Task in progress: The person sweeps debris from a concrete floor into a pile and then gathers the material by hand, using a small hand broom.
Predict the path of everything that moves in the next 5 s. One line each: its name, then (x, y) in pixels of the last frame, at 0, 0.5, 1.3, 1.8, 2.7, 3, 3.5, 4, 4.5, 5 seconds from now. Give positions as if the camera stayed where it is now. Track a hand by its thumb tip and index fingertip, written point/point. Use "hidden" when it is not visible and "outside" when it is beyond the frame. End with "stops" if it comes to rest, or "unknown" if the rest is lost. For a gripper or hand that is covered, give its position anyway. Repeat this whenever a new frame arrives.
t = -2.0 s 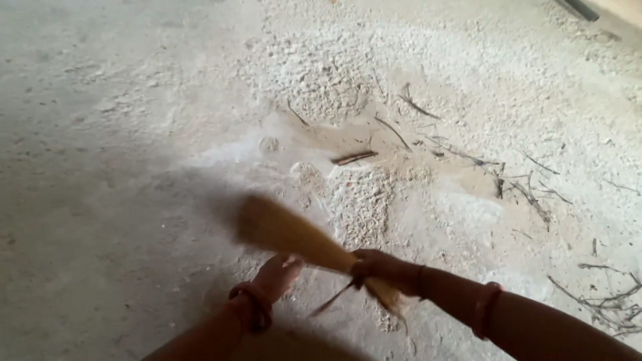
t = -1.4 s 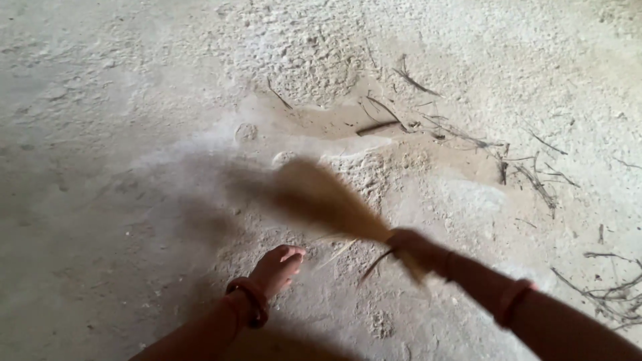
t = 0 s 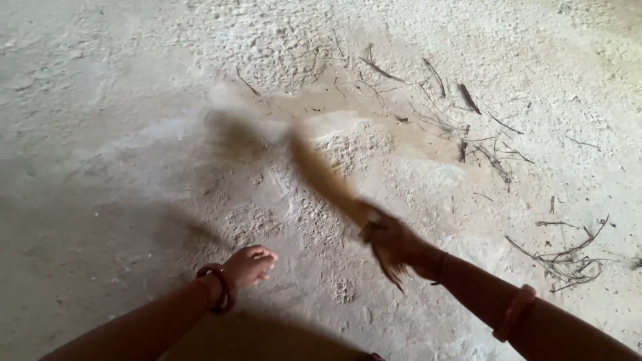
small straw hand broom: (336, 191) (332, 186) (335, 165) (296, 163) (50, 158) (156, 176) (206, 160) (197, 117) (205, 107) (191, 88)
left hand: (274, 261)/(277, 259) (274, 266)/(276, 264) (274, 250)/(275, 245) (271, 249)/(275, 251) (68, 208)/(98, 220) (195, 217)/(181, 197) (200, 208)/(199, 178) (204, 149)/(200, 152) (242, 145)/(235, 130) (198, 110)/(190, 109)
right hand: (365, 232)/(363, 199) (361, 239)/(354, 208) (356, 204)/(354, 185) (321, 197)/(318, 196) (289, 205)/(284, 218) (278, 196)/(277, 213) (286, 142)/(286, 149) (320, 2)/(314, 11) (344, 9)/(345, 34) (324, 49)/(329, 57)

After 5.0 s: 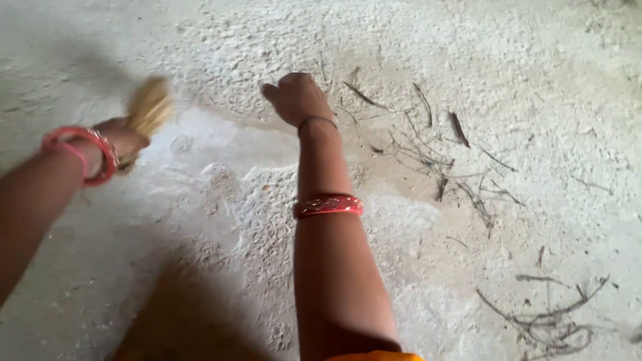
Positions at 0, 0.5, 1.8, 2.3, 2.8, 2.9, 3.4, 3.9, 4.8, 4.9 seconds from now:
small straw hand broom: (145, 117) (242, 115) (200, 116) (224, 109) (244, 132) (298, 154) (312, 160) (318, 210) (341, 212) (362, 227)
left hand: (150, 140)/(146, 137) (214, 139)/(226, 126) (229, 146)/(224, 141) (231, 147)/(228, 133) (254, 171)/(249, 159) (286, 189)/(283, 181) (309, 186)/(308, 183) (302, 262)/(311, 234) (319, 203)/(314, 186) (327, 216)/(319, 194)
right hand: (264, 87)/(276, 92) (343, 144)/(352, 136) (359, 153)/(369, 145) (331, 164)/(336, 156) (355, 211)/(358, 197) (359, 220)/(363, 204) (358, 231)/(364, 232) (355, 243)/(354, 230) (372, 255)/(371, 231) (390, 259)/(388, 240)

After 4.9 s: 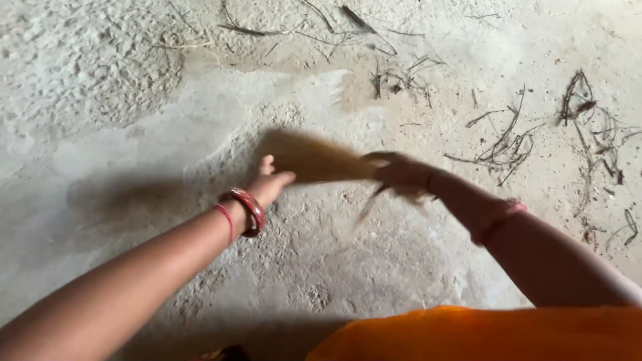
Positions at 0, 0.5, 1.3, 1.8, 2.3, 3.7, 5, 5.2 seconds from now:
small straw hand broom: (331, 163) (365, 165) (385, 203) (397, 223) (421, 220) (411, 207) (510, 163) (459, 227)
left hand: (293, 173)/(271, 157) (302, 190)/(283, 170) (311, 200)/(287, 170) (326, 204)/(305, 175) (331, 203)/(317, 182) (346, 218)/(342, 211) (371, 234)/(370, 236) (373, 230)/(372, 232)
right hand: (372, 176)/(360, 161) (405, 180)/(396, 162) (438, 216)/(417, 199) (467, 230)/(445, 214) (474, 226)/(455, 209) (455, 214)/(437, 198) (555, 192)/(529, 175) (506, 237)/(490, 221)

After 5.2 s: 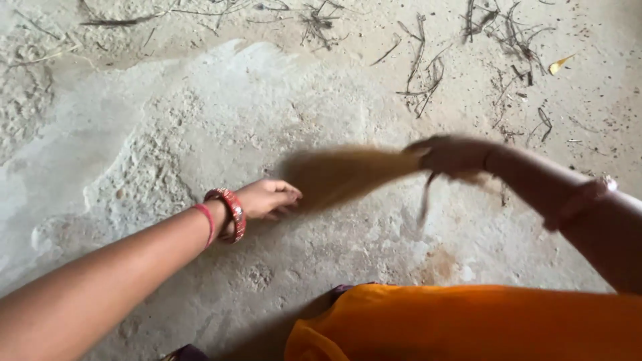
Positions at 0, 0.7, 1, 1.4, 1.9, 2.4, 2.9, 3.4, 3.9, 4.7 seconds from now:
small straw hand broom: (373, 168) (367, 117) (394, 133) (389, 195) (413, 229) (463, 181) (440, 137) (507, 122) (520, 100) (445, 239)
left hand: (296, 195)/(299, 198) (299, 197)/(300, 199) (300, 202)/(303, 204) (297, 206)/(299, 211) (345, 207)/(343, 210) (388, 164)/(385, 177) (365, 161)/(364, 173) (400, 169)/(400, 180) (452, 153)/(435, 148) (417, 200)/(437, 213)
right hand: (414, 165)/(401, 154) (408, 148)/(390, 133) (435, 147)/(429, 136) (434, 182)/(418, 174) (455, 200)/(434, 186) (509, 191)/(491, 183) (487, 162)/(473, 157) (540, 155)/(539, 150) (498, 161)/(498, 162) (575, 189)/(555, 184)

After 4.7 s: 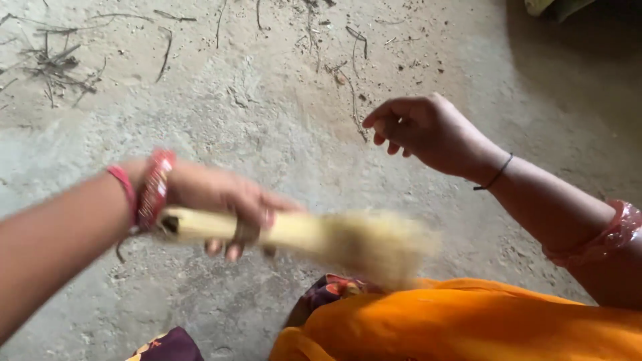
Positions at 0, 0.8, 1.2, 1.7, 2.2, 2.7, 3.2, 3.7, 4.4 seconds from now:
small straw hand broom: (311, 236) (357, 216) (397, 187) (389, 192) (366, 137) (361, 109) (296, 83) (287, 101) (334, 121)
left hand: (257, 226)/(295, 210) (314, 218)/(336, 199) (362, 186)/(375, 172) (359, 182)/(371, 169) (349, 153)/(359, 136) (344, 135)/(350, 117) (274, 106)/(289, 85) (260, 108)/(276, 96) (308, 137)/(312, 141)
right hand: (379, 124)/(366, 125) (380, 115)/(371, 113) (387, 104)/(379, 96) (389, 132)/(385, 120) (388, 143)/(381, 129) (420, 137)/(416, 122) (410, 135)/(404, 119) (390, 137)/(383, 122) (346, 131)/(342, 146)

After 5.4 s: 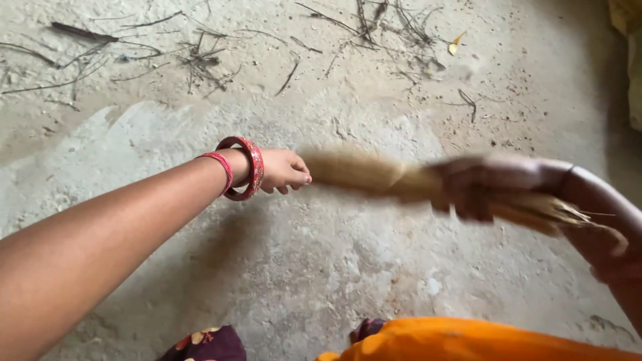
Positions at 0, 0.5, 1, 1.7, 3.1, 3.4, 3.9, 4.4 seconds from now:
small straw hand broom: (426, 186) (378, 194) (320, 188) (285, 136) (218, 106) (235, 92) (217, 78) (215, 62)
left hand: (306, 180)/(303, 185) (273, 182)/(267, 189) (234, 193)/(232, 198) (172, 187)/(172, 161) (98, 177)/(58, 139) (108, 183)/(76, 145) (123, 210)/(99, 181) (138, 199)/(134, 184)
right hand: (442, 151)/(434, 155) (402, 183)/(387, 169) (347, 183)/(335, 173) (290, 153)/(288, 141) (244, 110)/(236, 105) (257, 106)/(257, 115) (226, 103)/(237, 98) (211, 81)/(218, 68)

